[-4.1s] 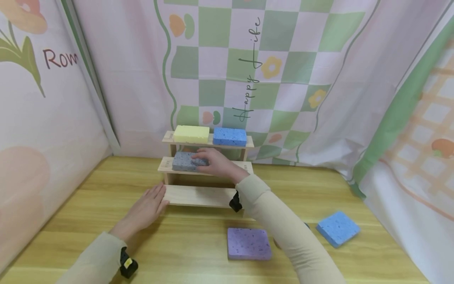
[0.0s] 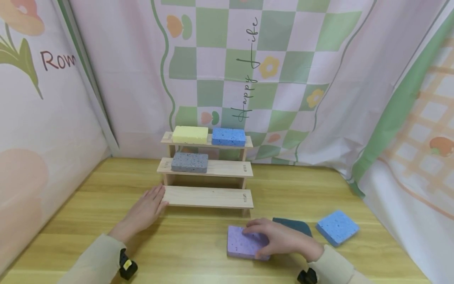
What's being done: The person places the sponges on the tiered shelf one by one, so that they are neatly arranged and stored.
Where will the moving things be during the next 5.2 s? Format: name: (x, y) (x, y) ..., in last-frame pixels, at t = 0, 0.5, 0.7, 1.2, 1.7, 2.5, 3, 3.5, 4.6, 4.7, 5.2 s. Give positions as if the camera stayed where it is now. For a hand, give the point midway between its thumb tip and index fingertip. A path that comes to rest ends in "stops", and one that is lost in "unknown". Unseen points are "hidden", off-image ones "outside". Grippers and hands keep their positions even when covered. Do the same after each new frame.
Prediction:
purple sponge: (248, 243) (248, 243) (248, 243) (248, 242) (247, 235) (247, 204) (245, 189) (240, 178) (230, 166) stops
right hand: (258, 244) (258, 246) (258, 246) (259, 245) (258, 237) (259, 205) (256, 190) (252, 179) (241, 168) stops

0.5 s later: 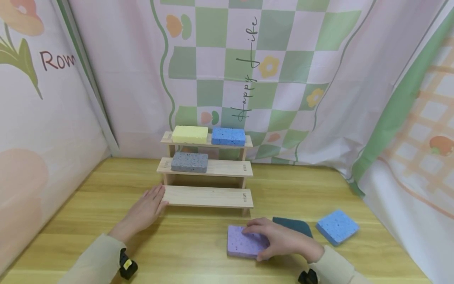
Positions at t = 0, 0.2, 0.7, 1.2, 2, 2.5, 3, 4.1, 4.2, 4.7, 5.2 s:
purple sponge: (248, 242) (248, 242) (248, 241) (247, 235) (247, 204) (244, 188) (239, 178) (230, 165) stops
right hand: (258, 246) (258, 246) (258, 244) (258, 237) (259, 205) (256, 189) (252, 178) (241, 167) stops

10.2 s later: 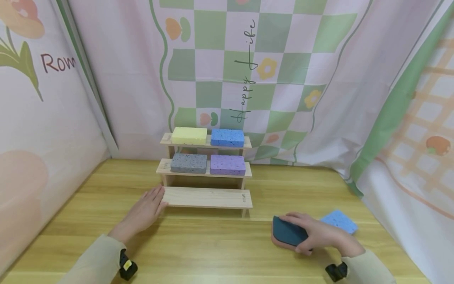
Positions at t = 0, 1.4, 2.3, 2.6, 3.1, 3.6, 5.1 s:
dark green and pink scouring sponge: (292, 234) (276, 221) (258, 213) (250, 211) (236, 207) (221, 205) hidden
right hand: (295, 232) (286, 219) (267, 211) (259, 209) (244, 205) (229, 204) unknown

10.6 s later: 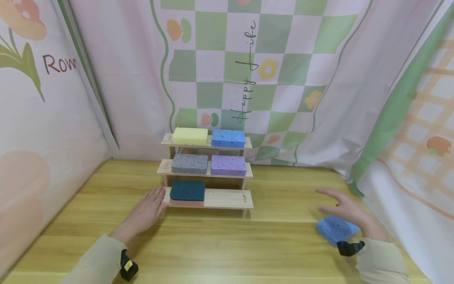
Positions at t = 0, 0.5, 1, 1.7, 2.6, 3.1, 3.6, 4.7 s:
blue sponge: (337, 229) (337, 228) (335, 227) (327, 218) (319, 211) (307, 198) (290, 190) (258, 193)
right hand: (327, 199) (341, 215) (342, 220) (339, 217) (332, 209) (319, 196) (305, 190) (272, 193)

